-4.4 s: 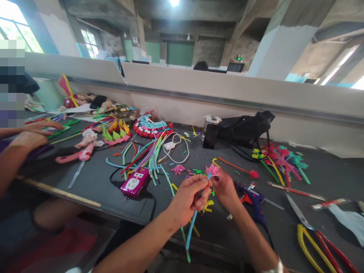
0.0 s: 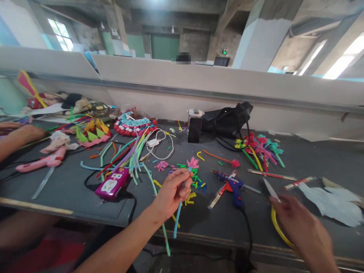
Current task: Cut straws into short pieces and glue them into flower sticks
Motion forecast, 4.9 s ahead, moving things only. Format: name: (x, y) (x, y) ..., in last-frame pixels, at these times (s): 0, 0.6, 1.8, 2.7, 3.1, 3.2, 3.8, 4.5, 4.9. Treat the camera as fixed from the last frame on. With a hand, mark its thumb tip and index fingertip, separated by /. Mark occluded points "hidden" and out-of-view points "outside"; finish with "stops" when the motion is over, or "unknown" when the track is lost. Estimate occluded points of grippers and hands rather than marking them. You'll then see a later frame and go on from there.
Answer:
pink flower stick with blue stem: (189, 171) (187, 172) (184, 170) (185, 172) (184, 174) (182, 173) (178, 171) (179, 170) (182, 169)
blue hot glue gun: (234, 186) (239, 177) (212, 183) (222, 185) (233, 176) (231, 175) (232, 180) (235, 178) (234, 184)
left hand: (190, 174)/(190, 176) (189, 173)/(190, 176) (185, 171)/(184, 175) (187, 172)/(187, 176) (187, 173)/(188, 178) (185, 172)/(186, 176) (180, 172)/(181, 175) (180, 171)/(181, 175) (182, 173)/(182, 177)
right hand: (272, 199)/(276, 201) (238, 187)/(241, 189) (212, 192)/(212, 192) (215, 195)/(210, 188) (226, 184)/(230, 188) (230, 186)/(233, 190) (236, 192)/(236, 194) (236, 185)/(240, 195) (240, 185)/(243, 198)

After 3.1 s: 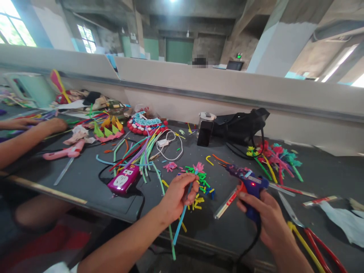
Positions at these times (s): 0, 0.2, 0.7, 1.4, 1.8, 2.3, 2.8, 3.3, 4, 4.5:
pink flower stick with blue stem: (195, 177) (193, 175) (189, 173) (191, 172) (194, 172) (203, 177) (208, 184) (209, 185) (209, 186) (204, 181)
blue hot glue gun: (250, 184) (246, 183) (245, 188) (247, 187) (245, 193) (237, 197) stops
left hand: (198, 176)/(198, 181) (196, 174)/(197, 178) (191, 174)/(192, 177) (192, 172)/(192, 177) (194, 175)/(193, 179) (203, 182)/(201, 185) (206, 188)/(208, 190) (207, 190)/(209, 191) (206, 190)/(209, 191) (203, 184)/(202, 188)
right hand: (239, 192)/(242, 197) (242, 194)/(245, 199) (247, 202)/(247, 204) (247, 194)/(250, 205) (252, 194)/(254, 208) (221, 191)/(219, 182) (216, 189)/(213, 186) (217, 189)/(214, 188) (216, 189)/(212, 188) (230, 187)/(228, 182)

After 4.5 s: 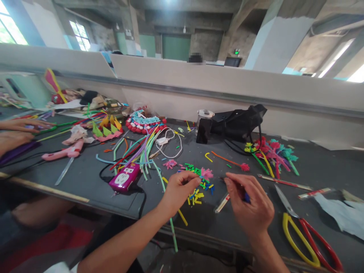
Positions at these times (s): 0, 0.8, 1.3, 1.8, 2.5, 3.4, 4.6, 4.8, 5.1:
pink flower stick with blue stem: (204, 177) (158, 158) (153, 160) (180, 164) (205, 172) (206, 173) (189, 169) (181, 167) (173, 163)
left hand: (202, 179)/(201, 184) (158, 161)/(160, 166) (152, 162)/(154, 165) (181, 167)/(180, 173) (207, 175)/(203, 179) (209, 177)/(206, 179) (188, 172)/(188, 176) (180, 169)/(182, 173) (172, 165)/(174, 169)
right hand: (229, 181)/(227, 177) (186, 169)/(184, 171) (182, 165)/(181, 169) (206, 170)/(207, 171) (216, 173)/(215, 172) (213, 173)/(212, 173) (210, 171)/(208, 169) (201, 173)/(199, 173) (190, 174)/(187, 174)

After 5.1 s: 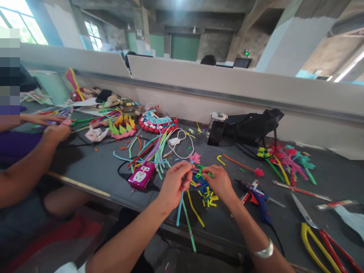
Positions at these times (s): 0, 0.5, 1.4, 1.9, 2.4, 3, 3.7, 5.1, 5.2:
pink flower stick with blue stem: (192, 163) (196, 164) (223, 174) (225, 177) stops
left hand: (192, 165)/(193, 169) (196, 166)/(197, 170) (223, 177)/(220, 182) (227, 179)/(224, 184) (227, 180)/(223, 185) (226, 181)/(222, 185) (225, 178)/(223, 182) (227, 181)/(223, 178) (227, 181)/(223, 178)
right hand: (205, 174)/(201, 175) (205, 181)/(202, 182) (238, 177)/(236, 176) (235, 176)/(232, 176) (234, 176)/(231, 176) (233, 176)/(230, 175) (235, 178)/(235, 173) (237, 183)/(239, 178) (236, 183)/(238, 178)

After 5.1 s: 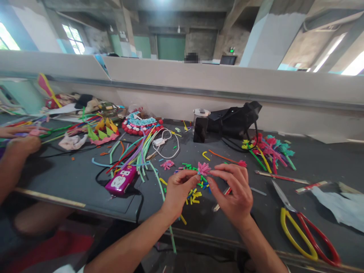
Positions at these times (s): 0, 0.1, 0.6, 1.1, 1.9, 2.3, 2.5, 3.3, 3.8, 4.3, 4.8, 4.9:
pink flower stick with blue stem: (201, 173) (201, 173) (204, 175) (197, 170) (205, 177) (205, 178) (207, 178) (197, 175) (202, 177) (202, 178) (199, 176) (198, 176)
left hand: (202, 178)/(199, 176) (202, 178)/(199, 176) (204, 180)/(202, 178) (198, 174)/(198, 177) (201, 183)/(206, 182) (200, 184)/(204, 183) (203, 182)/(204, 185) (200, 177)/(201, 181) stops
right hand: (211, 179)/(212, 174) (210, 179)/(210, 175) (210, 178)/(210, 177) (220, 175)/(221, 170) (211, 179)/(211, 176) (211, 178)/(211, 177) (218, 176)/(218, 173) (214, 177)/(213, 175) (213, 177)/(211, 177) (213, 177)/(212, 178) (218, 175)/(218, 174) (217, 175)/(217, 174)

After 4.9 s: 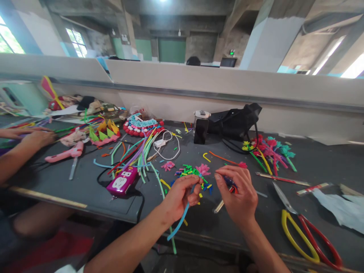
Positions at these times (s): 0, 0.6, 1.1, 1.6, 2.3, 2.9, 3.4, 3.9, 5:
pink flower stick with blue stem: (199, 177) (203, 179) (204, 179) (204, 180) (191, 169) (191, 169) (188, 165) (186, 166) (191, 169)
blue hot glue gun: (230, 184) (230, 184) (230, 184) (230, 184) (230, 184) (245, 188) (236, 173) (211, 176) (215, 180)
left hand: (201, 179)/(201, 184) (203, 181)/(202, 186) (204, 181)/(202, 186) (204, 182)/(202, 188) (193, 172)/(191, 175) (192, 170)/(193, 173) (190, 167)/(190, 171) (189, 167)/(189, 172) (192, 171)/(193, 176)
right hand: (218, 176)/(217, 175) (212, 178)/(212, 179) (213, 178)/(213, 176) (212, 178)/(211, 178) (249, 189)/(255, 198) (248, 189)/(247, 194) (236, 182)/(233, 178) (216, 187)/(215, 180) (218, 190)/(219, 182)

